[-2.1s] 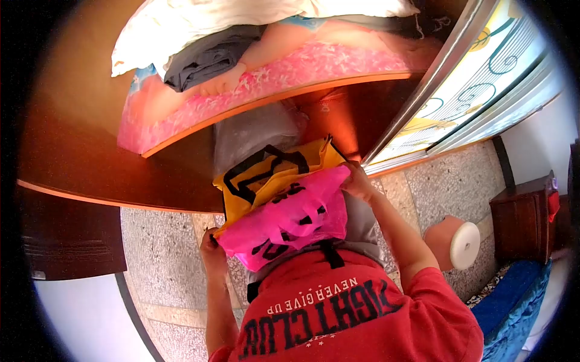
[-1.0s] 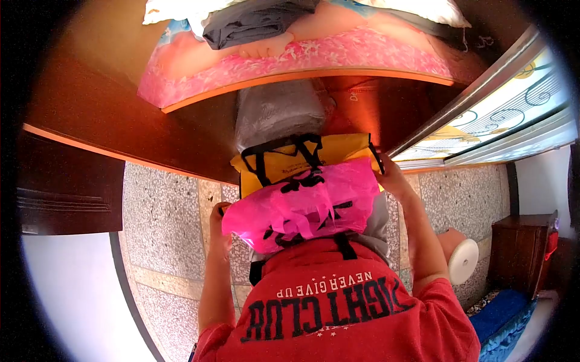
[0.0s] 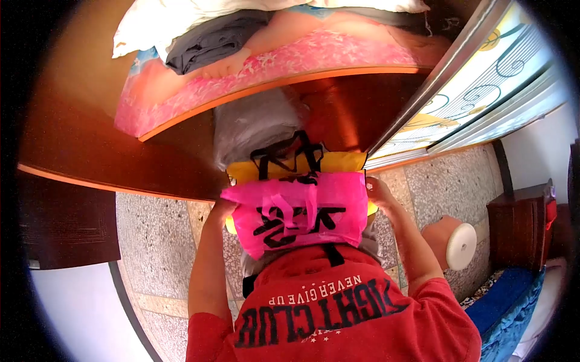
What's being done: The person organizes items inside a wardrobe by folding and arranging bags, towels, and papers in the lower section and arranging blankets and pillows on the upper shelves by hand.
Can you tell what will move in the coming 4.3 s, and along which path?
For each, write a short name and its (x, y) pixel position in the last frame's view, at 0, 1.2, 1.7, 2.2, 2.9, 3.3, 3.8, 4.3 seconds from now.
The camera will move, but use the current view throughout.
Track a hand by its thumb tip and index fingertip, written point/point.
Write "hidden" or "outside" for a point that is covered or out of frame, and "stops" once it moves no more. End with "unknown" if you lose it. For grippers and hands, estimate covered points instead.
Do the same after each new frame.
pink plastic bag with black lettering: (299, 214) (283, 161) hidden hidden (368, 107) (367, 108) (363, 113) (358, 111)
yellow tote bag with black handles: (297, 166) (283, 143) hidden hidden hidden hidden hidden hidden
left hand: (244, 197)/(244, 190) (244, 157)/(251, 151) unknown
right hand: (358, 189)/(359, 184) (380, 147)/(376, 135) (384, 174)/(384, 153) (341, 191)/(336, 180) (345, 188)/(343, 180) (338, 192)/(336, 185) (340, 191)/(334, 182) (342, 187)/(337, 179)

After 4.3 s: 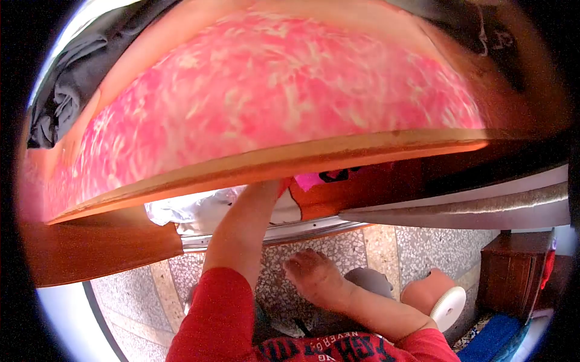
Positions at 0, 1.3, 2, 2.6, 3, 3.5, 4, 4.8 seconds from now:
pink plastic bag with black lettering: (331, 176) hidden hidden (241, 88) stops
yellow tote bag with black handles: hidden (336, 172) (318, 170) stops
bundle in translucent plastic: (186, 207) (186, 207) (186, 207) (160, 187) (163, 176) (186, 150) (286, 112) (292, 118)
left hand: (299, 130)/(297, 127) (263, 126)/(260, 125) (225, 239)/(221, 230) (179, 211)/(178, 203) (182, 201)/(183, 194) (196, 179)/(209, 167) (271, 149)/(258, 130) (272, 295)/(280, 283)
right hand: (295, 278)/(290, 265) (298, 279)/(295, 267) (251, 224)/(246, 193) (216, 185)/(198, 150) (216, 161)/(213, 128) (245, 122)/(238, 107) (346, 125)/(351, 110) (237, 195)/(231, 182)

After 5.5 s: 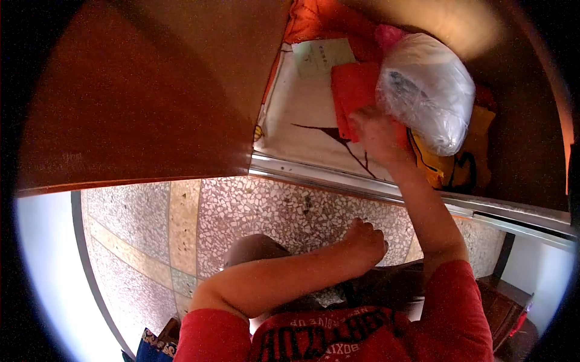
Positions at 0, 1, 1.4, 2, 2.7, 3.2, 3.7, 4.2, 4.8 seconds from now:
yellow tote bag with black handles: (458, 158) (458, 158) (458, 158) (458, 158) (458, 158) (458, 158) (458, 158) (475, 159) (469, 166)
red cloth: (357, 98) (364, 103) (362, 96) (327, 113) (360, 127) (363, 140) (359, 137) (356, 143) (360, 143)
left hand: (373, 253)/(373, 246) (372, 256)/(373, 248) (374, 197)/(374, 183) (308, 120)/(296, 104) (338, 130)/(324, 103) (352, 139)/(337, 111) (349, 136)/(333, 107) (348, 144)/(336, 119) (345, 147)/(333, 119)
right hand: (363, 127)/(359, 117) (382, 89)/(386, 75) (382, 96)/(372, 84) (350, 126)/(341, 123) (397, 125)/(393, 124) (397, 122)/(394, 119) (419, 141)/(419, 130) (428, 150)/(429, 143) (409, 143)/(425, 135)

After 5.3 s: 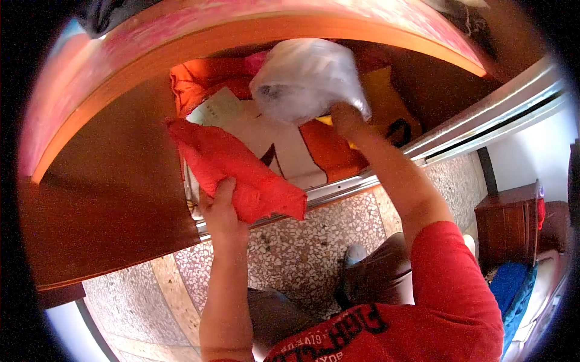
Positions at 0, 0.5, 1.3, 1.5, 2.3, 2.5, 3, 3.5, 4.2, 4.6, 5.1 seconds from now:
yellow tote bag with black handles: (385, 113) (334, 102) (239, 157) (254, 158) (262, 145) (268, 154) (319, 140) (317, 144) (266, 154) stops
red cloth: (236, 174) (237, 174) (244, 239) (281, 251) (299, 225) (307, 227) (287, 245) (280, 241) (270, 235) (273, 238) (279, 237)
pale green paper: (216, 109) (216, 109) (216, 109) (216, 109) (216, 109) (216, 109) (216, 109) (216, 109) (216, 112) (214, 120) (264, 77)
left hand: (229, 180)/(215, 166) (233, 178)/(216, 165) (244, 271)/(233, 241) (279, 280)/(273, 250) (316, 255)/(297, 239) (330, 267)/(309, 253) (324, 288)/(298, 273) (312, 283)/(287, 270) (310, 273)/(279, 251) (319, 277)/(284, 252) (325, 280)/(291, 257)
right hand: (336, 118)/(335, 114) (307, 55)/(303, 59) (234, 59)/(225, 59) (262, 63)/(252, 62) (230, 156)/(214, 147) (264, 152)/(252, 151) (317, 106)/(316, 103) (325, 109)/(324, 107) (238, 113)/(238, 108) (232, 117)/(230, 113) (282, 81)/(279, 80)

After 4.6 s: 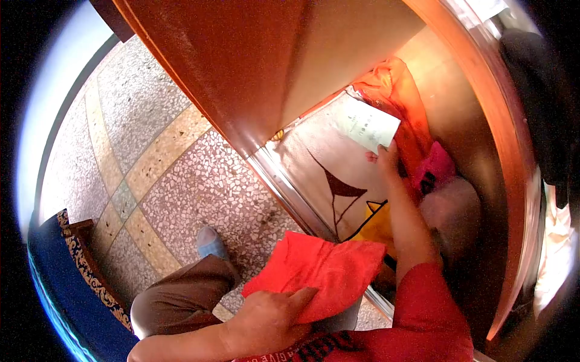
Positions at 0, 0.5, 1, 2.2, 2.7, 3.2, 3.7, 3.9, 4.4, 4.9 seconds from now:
pale green paper: (368, 125) (422, 155) (418, 157) (414, 134) (402, 121) (408, 115) (396, 102) (387, 112) (389, 99) (378, 100)
left hand: (309, 329)/(309, 288) (305, 332)/(306, 292) (310, 330)/(310, 292) (318, 332)/(316, 292) (318, 332)/(317, 292) (319, 335)/(317, 296) (305, 332)/(309, 295) (298, 332)/(303, 295) (307, 332)/(310, 294) (306, 332)/(308, 295)
right hand: (379, 144)/(380, 139) (423, 174)/(423, 170) (419, 174)/(420, 168) (424, 134)/(421, 132) (417, 125)/(415, 122) (418, 113)/(418, 119) (410, 100)/(411, 106) (401, 102)/(399, 106) (403, 95)/(403, 97) (387, 91)/(392, 93)

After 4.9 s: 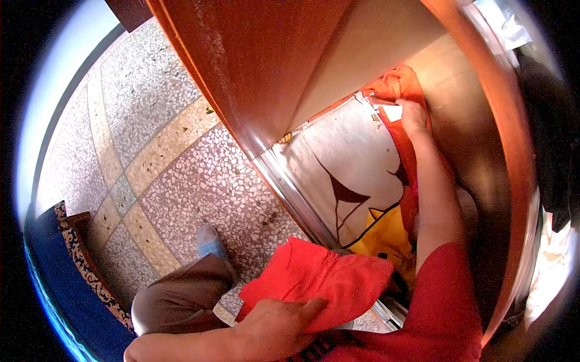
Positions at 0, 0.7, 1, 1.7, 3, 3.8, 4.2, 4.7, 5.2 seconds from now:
red cloth: (319, 282) (317, 285) (316, 286) (325, 299) (315, 272) (308, 270) stops
pale green paper: (390, 110) (385, 107) (391, 109) (400, 158) (389, 109) (377, 108) (379, 111) (387, 104) (375, 104)
left hand: (312, 338)/(314, 301) (316, 340)/(315, 305) (316, 344)/(315, 307) (306, 345)/(314, 314) (304, 321)/(306, 287) (301, 323)/(303, 285) (303, 325)/(303, 286) stops
right hand: (397, 101)/(401, 102) (393, 97)/(397, 101) (401, 104)/(405, 109) (415, 160)/(413, 158) (409, 111)/(408, 109) (396, 105)/(393, 104) (390, 103)/(390, 102) (403, 93)/(399, 95) (385, 91)/(388, 94)

